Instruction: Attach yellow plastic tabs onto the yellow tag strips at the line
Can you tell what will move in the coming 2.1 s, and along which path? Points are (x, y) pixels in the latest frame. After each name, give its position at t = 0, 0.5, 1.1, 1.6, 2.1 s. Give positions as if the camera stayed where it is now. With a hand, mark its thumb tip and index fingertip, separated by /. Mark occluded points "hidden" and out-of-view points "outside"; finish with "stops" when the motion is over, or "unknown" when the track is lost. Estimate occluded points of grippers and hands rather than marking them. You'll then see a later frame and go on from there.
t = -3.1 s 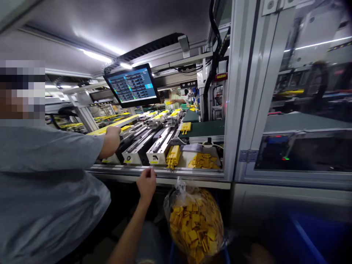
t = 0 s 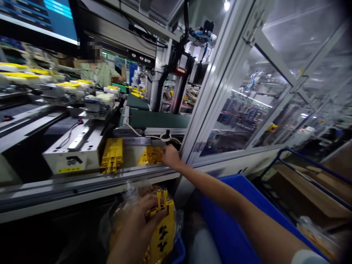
yellow tag with black characters: (163, 231) outside outside outside outside
small yellow plastic tab: hidden (245, 225) outside outside outside
left hand: (168, 209)/(167, 210) (228, 246)/(221, 248) outside outside unknown

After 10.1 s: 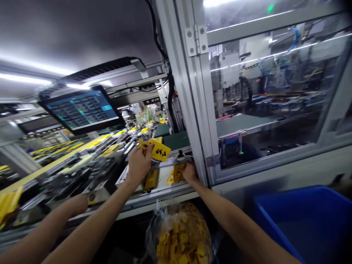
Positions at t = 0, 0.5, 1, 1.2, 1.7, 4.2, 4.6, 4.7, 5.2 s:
yellow tag with black characters: (158, 150) outside outside outside outside (154, 179) stops
small yellow plastic tab: hidden (189, 212) outside outside outside hidden hidden hidden hidden
left hand: (152, 147)/(150, 153) outside outside outside outside (149, 186)/(154, 181) unknown
right hand: (185, 168)/(183, 166) (185, 213)/(190, 209) outside outside outside (242, 222)/(246, 229) (244, 218)/(248, 225) stops

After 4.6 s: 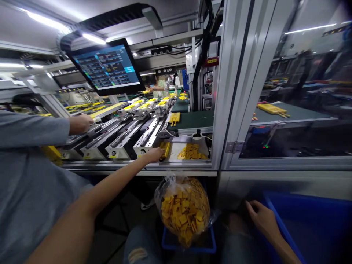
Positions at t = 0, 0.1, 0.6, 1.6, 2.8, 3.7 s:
yellow tag with black characters: (175, 117) (175, 117) (176, 116) (158, 200) outside outside
small yellow plastic tab: hidden hidden hidden hidden (248, 242) outside
right hand: (245, 202)/(247, 209) (245, 202)/(247, 209) (245, 201)/(245, 208) (191, 154)/(193, 154) (246, 244)/(250, 240) outside

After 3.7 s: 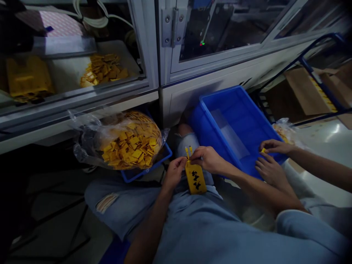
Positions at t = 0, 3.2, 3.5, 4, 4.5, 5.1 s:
yellow tag with black characters: (195, 177) hidden hidden (8, 77) stops
yellow tag with black characters: hidden outside outside (52, 150) (168, 191) (188, 190)
small yellow plastic tab: hidden hidden hidden hidden (87, 66) (177, 156)
left hand: (188, 159)/(191, 160) outside outside outside/(4, 163) (167, 194)/(162, 180) (183, 169)/(184, 169)
right hand: (191, 162)/(188, 162) (186, 111)/(185, 114) (182, 111)/(181, 114) (96, 85)/(106, 87) (91, 74)/(96, 78) (177, 159)/(177, 154)

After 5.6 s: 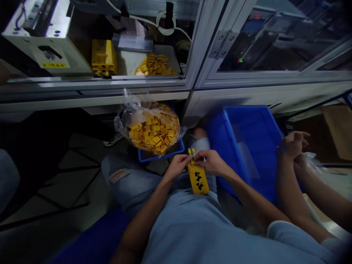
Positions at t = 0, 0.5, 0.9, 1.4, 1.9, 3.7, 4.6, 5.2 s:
yellow tag with black characters: (198, 178) (199, 179) (199, 187) (195, 174) (96, 50) (102, 61) stops
small yellow plastic tab: (194, 162) (196, 165) (196, 174) hidden hidden hidden hidden hidden
yellow tag with black characters: outside outside outside outside outside outside (177, 128) (195, 178)
left hand: (194, 157)/(195, 162) (198, 165)/(198, 163) (198, 175)/(195, 171) (189, 165)/(188, 161) (96, 52)/(91, 43) outside unknown
right hand: (195, 163)/(194, 162) (197, 166)/(198, 161) (193, 176)/(201, 174) (200, 119)/(201, 123) (202, 113)/(200, 115) (203, 113)/(200, 115) (121, 61)/(128, 62) (197, 140)/(198, 139)

